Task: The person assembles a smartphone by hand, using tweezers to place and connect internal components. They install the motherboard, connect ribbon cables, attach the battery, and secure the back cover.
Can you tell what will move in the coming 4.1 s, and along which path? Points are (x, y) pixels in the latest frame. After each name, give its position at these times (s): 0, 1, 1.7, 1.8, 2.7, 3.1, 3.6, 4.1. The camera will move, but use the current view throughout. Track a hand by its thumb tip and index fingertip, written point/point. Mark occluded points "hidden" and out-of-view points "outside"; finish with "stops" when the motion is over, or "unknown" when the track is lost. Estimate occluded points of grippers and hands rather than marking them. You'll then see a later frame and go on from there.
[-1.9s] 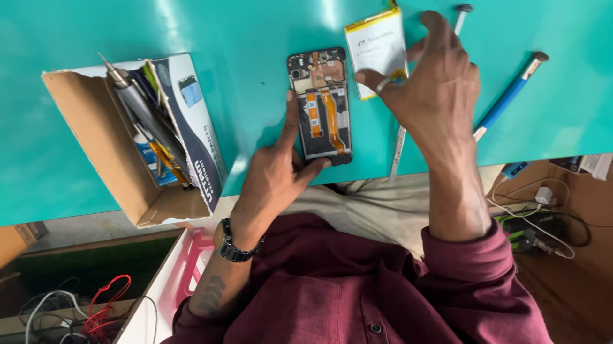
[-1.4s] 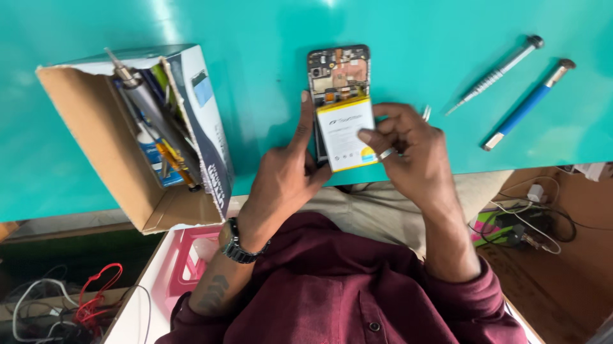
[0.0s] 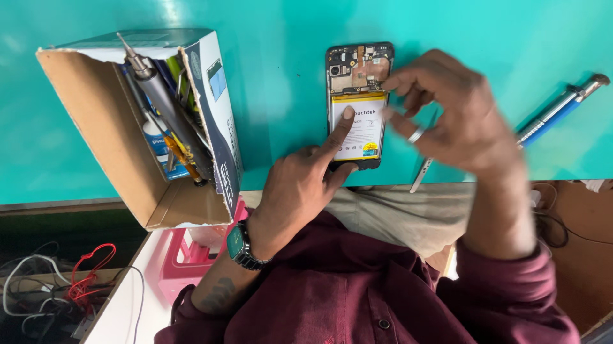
open black smartphone: (357, 106) (366, 111) (363, 111) (363, 111) (372, 112) stops
white battery with yellow edges: (357, 126) (366, 132) (364, 134) (364, 134) (373, 135) stops
silver perforated tweezers: (425, 161) (425, 161) (425, 161) (425, 161) (425, 161) (425, 161) (431, 164) (404, 164)
left hand: (353, 168)/(348, 109) (386, 90)/(390, 80) (390, 99)/(393, 90) (391, 98)/(392, 89) (400, 103)/(402, 93) stops
right hand: (381, 108)/(385, 82) (400, 111)/(403, 105) (403, 105)/(406, 107) (403, 105)/(407, 106) (413, 103)/(434, 98) (440, 150)/(479, 137) (419, 165)/(436, 148) (402, 149)/(417, 133)

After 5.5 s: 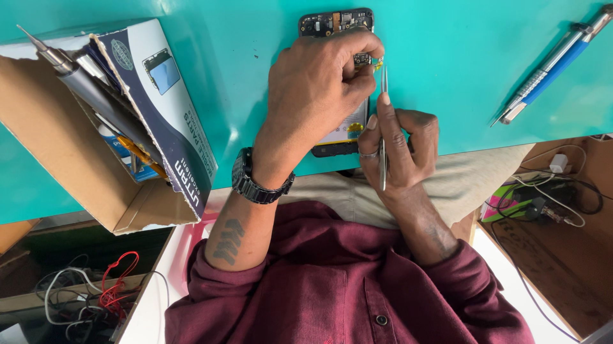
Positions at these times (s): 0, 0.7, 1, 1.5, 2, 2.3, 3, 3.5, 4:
open black smartphone: (338, 83) (338, 83) (338, 84) (339, 84) (343, 83) (342, 83) (346, 82) (347, 84) (355, 87)
silver perforated tweezers: (384, 129) (381, 126) (387, 127) (431, 82) (418, 83) (424, 81) (418, 84) (456, 93) (468, 55)
small yellow protective film: (378, 65) (377, 66) (380, 68) (380, 67) (374, 73) hidden hidden hidden (433, 76)
left hand: (369, 67)/(374, 55) (370, 67)/(375, 55) (369, 69)/(374, 55) (374, 69)/(380, 52) (376, 58)/(372, 51) (372, 61)/(363, 45) (370, 60)/(341, 39) (374, 62)/(339, 39) (368, 65)/(352, 40)
right hand: (378, 114)/(384, 95) (377, 120)/(378, 97) (377, 119)/(382, 99) (391, 75)/(421, 73) (380, 78)/(411, 90) (392, 71)/(418, 85) (387, 75)/(412, 89) (441, 83)/(441, 97) (485, 96)/(468, 61)

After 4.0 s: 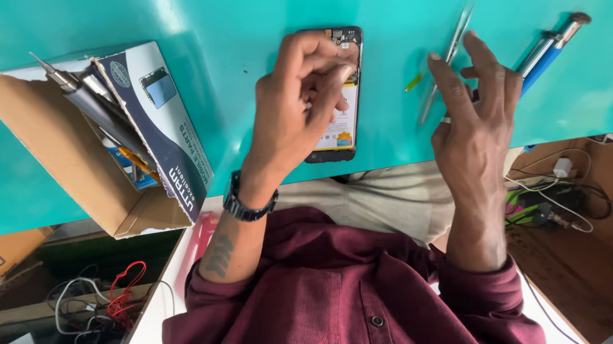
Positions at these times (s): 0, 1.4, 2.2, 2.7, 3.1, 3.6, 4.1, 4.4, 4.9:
open black smartphone: (332, 96) (331, 128) (384, 198) (389, 201) (402, 209) (400, 211) (402, 230) (402, 233) (399, 235)
white battery with yellow edges: (334, 117) (330, 150) (380, 216) (380, 213) hidden hidden hidden hidden hidden
silver perforated tweezers: (445, 63) (407, 69) stops
left hand: (344, 75)/(327, 53) (330, 157)/(298, 107) (383, 220)/(366, 195) (384, 228)/(367, 205) (384, 228)/(376, 208) (371, 231)/(364, 210) (369, 239)/(371, 226) (368, 244)/(375, 229) (363, 244)/(372, 229)
right hand: (463, 101)/(442, 69) (349, 147)/(359, 117) (417, 197)/(412, 163) (410, 196)/(412, 171) (415, 206)/(407, 181) (412, 213)/(407, 183) (414, 223)/(411, 190) (416, 232)/(409, 189) (428, 249)/(409, 203)

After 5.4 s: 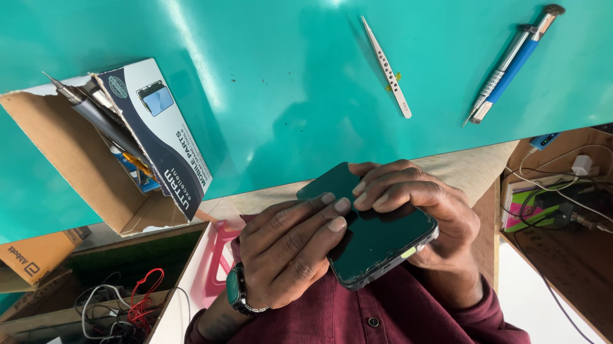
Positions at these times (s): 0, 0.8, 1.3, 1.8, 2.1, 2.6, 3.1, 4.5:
open black smartphone: (369, 223) (366, 219) (366, 222) (356, 210) (356, 209) (355, 208) (341, 210) (352, 239)
left hand: (333, 236)/(339, 218) (325, 220)/(332, 209) (330, 220)/(335, 210) (352, 234)/(331, 212) (355, 237)/(333, 209) (354, 236)/(332, 206) (306, 245)/(314, 162) (363, 232)/(336, 180)
right hand: (384, 239)/(381, 200) (389, 237)/(379, 198) (374, 236)/(377, 194) (374, 217)/(385, 203) (374, 213)/(386, 201) (381, 212)/(410, 184) (372, 232)/(363, 195) (401, 107)/(420, 81)

